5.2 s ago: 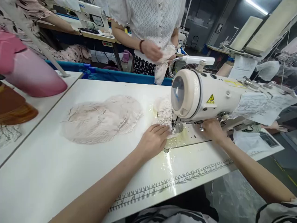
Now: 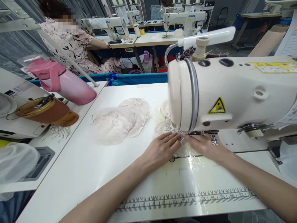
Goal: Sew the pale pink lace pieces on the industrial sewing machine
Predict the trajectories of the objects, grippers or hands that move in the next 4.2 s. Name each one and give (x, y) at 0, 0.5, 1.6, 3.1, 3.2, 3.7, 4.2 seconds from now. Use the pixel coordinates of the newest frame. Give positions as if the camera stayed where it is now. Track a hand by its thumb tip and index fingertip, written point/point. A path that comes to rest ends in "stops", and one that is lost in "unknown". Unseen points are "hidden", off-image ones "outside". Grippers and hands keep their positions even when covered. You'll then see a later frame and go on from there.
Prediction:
pale pink lace piece: (175, 141) (177, 142) (169, 138) (176, 141) (175, 141) (175, 142) (172, 134)
left hand: (176, 146)/(181, 143) (171, 144)/(179, 142) (175, 152)/(169, 159) (172, 150)/(180, 137) (175, 151)/(180, 136) (175, 154)/(182, 136) (178, 152)/(186, 146)
right hand: (196, 139)/(187, 137) (190, 143)/(182, 141) (180, 158)/(179, 159) (187, 151)/(181, 155) (189, 151)/(183, 155) (194, 145)/(191, 149) (193, 142)/(191, 146)

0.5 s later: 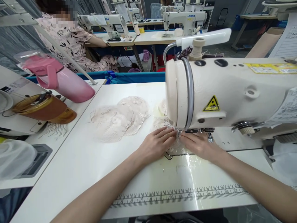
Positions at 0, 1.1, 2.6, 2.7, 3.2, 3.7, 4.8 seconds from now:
pale pink lace piece: (174, 140) (167, 135) (173, 139) (173, 139) (172, 140) (169, 133) (168, 130)
left hand: (169, 141)/(177, 140) (173, 150)/(166, 156) (170, 148)/(178, 135) (172, 149)/(178, 135) (173, 151)/(179, 134) (175, 150)/(183, 144) (174, 144)/(179, 139)
right hand: (187, 141)/(180, 139) (177, 156)/(176, 156) (184, 149)/(179, 153) (186, 149)/(180, 152) (192, 143)/(188, 147) (191, 140)/(188, 144) (188, 139)/(181, 141)

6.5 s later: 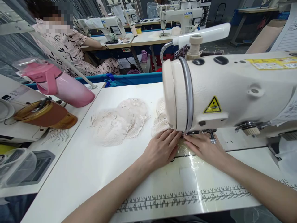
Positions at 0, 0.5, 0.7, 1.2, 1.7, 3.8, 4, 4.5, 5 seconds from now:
pale pink lace piece: (110, 127) (110, 127) (110, 127) (110, 127) (111, 126) (178, 163) stops
left hand: (178, 146)/(182, 136) (178, 145)/(181, 135) (178, 145)/(179, 134) (181, 148)/(182, 137) (118, 135)/(119, 136) (184, 152)/(186, 138) stops
right hand: (188, 142)/(184, 136) (187, 143)/(182, 135) (185, 143)/(180, 133) (192, 138)/(189, 134) (193, 138)/(192, 135) (197, 136)/(184, 133) (199, 136)/(189, 134) (199, 135)/(189, 134) (197, 135)/(188, 135)

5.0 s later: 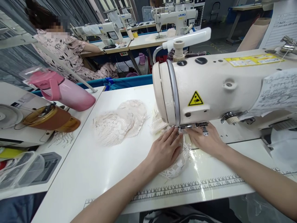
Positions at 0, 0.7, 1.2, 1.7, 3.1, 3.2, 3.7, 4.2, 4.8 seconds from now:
pale pink lace piece: (174, 156) (174, 145) (175, 142) (169, 136) (166, 134) stops
left hand: (181, 146)/(183, 135) (173, 175)/(176, 171) (182, 160)/(178, 153) (174, 148)/(176, 151) (167, 150)/(174, 144) (165, 150)/(173, 143) (164, 147)/(172, 142) (173, 146)/(177, 134) (175, 147)/(180, 134)
right hand: (192, 131)/(184, 131) (192, 145)/(189, 151) (188, 150)/(189, 152) (187, 145)/(183, 149) (183, 146)/(177, 146) (182, 145)/(176, 146) (183, 142)/(177, 144) (185, 139)/(181, 139) (189, 135)/(181, 136)

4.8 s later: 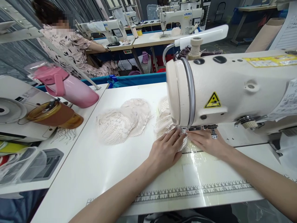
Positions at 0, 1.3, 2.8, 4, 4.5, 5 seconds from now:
pale pink lace piece: (172, 133) (172, 131) (171, 131) (170, 126) (168, 126) (167, 124)
left hand: (179, 148)/(185, 135) (177, 146)/(182, 135) (178, 147)/(184, 137) (173, 141)/(179, 134) (179, 143)/(180, 133) (181, 142)/(183, 132)
right hand: (195, 137)/(187, 137) (189, 141)/(184, 143) (194, 136)/(188, 135) (191, 139)/(183, 140) (195, 136)/(186, 135) (193, 133)/(186, 137)

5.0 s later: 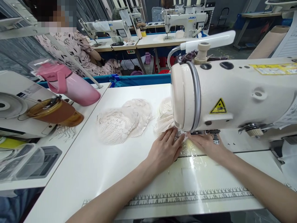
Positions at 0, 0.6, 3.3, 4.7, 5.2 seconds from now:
pale pink lace piece: (115, 126) (115, 126) (143, 162) (181, 152) (180, 152)
left hand: (182, 145)/(184, 135) (183, 147)/(184, 137) (142, 169)/(150, 170) (181, 149)/(186, 137) (181, 147)/(186, 136)
right hand: (194, 137)/(187, 140) (188, 145)/(185, 138) unknown

